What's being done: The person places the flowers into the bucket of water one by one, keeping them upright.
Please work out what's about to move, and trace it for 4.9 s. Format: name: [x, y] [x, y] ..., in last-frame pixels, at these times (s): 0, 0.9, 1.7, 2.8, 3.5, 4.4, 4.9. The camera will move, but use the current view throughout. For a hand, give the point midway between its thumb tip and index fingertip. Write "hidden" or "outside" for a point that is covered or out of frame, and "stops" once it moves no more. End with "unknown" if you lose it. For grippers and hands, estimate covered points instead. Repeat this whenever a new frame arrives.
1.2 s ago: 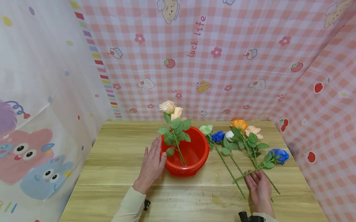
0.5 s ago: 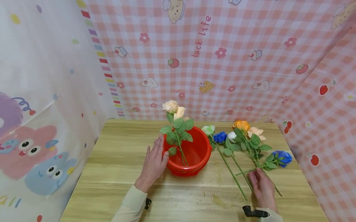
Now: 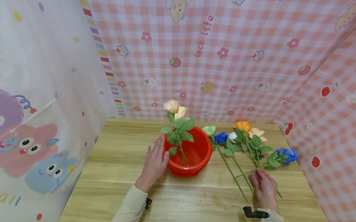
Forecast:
large blue rose with short stem: [275, 161] [274, 140] [269, 129] [250, 113] [231, 109] [200, 118] [192, 120]
right hand: [253, 165] [253, 154] [250, 146] [229, 135] [215, 132] [195, 137] [191, 137]

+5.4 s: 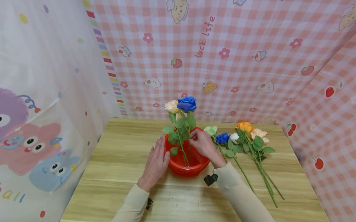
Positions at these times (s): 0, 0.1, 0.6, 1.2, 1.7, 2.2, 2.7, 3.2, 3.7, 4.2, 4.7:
large blue rose with short stem: [189, 121] [187, 121] [182, 125] [181, 127] stops
right hand: [189, 138] [188, 139] [186, 142] [185, 145] [186, 140] [194, 137] [209, 136] [222, 140] [228, 147] [228, 154] [229, 157]

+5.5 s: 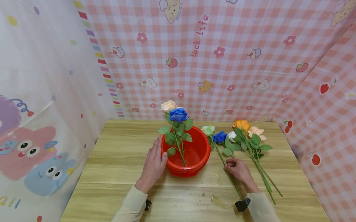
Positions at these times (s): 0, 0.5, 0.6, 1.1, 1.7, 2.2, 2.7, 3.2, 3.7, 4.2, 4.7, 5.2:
pale green rose: [216, 147] [216, 147] [216, 147] [217, 146] [217, 146] [217, 140] [220, 131] [223, 125] [227, 115] [229, 105] [233, 96] [229, 91]
right hand: [222, 162] [224, 164] [224, 164] [222, 163] [222, 164] [223, 160] [224, 155] [225, 150] [224, 143] [222, 137] [221, 128] [215, 122]

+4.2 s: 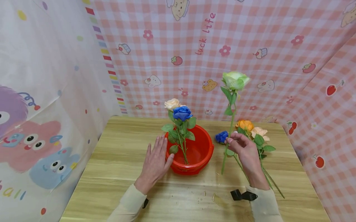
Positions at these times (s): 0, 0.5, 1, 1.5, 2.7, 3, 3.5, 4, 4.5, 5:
pale green rose: [233, 105] [238, 96] [234, 91] [227, 94] [203, 116] [196, 119] [184, 120] [176, 122] [173, 124] [171, 124]
right hand: [225, 136] [225, 128] [219, 121] [212, 121] [197, 135] [193, 138] [187, 141] [184, 142] stops

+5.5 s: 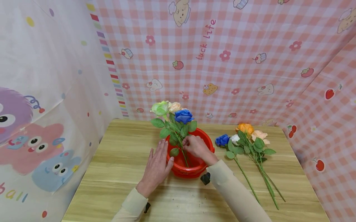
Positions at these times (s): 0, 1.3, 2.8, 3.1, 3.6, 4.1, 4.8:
right hand: [182, 145] [181, 146] [209, 136] [218, 137] [231, 140] [239, 147] [244, 156]

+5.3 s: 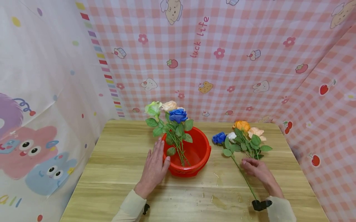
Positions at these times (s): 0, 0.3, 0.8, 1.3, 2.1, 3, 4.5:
right hand: [239, 158] [238, 162] [237, 165] stops

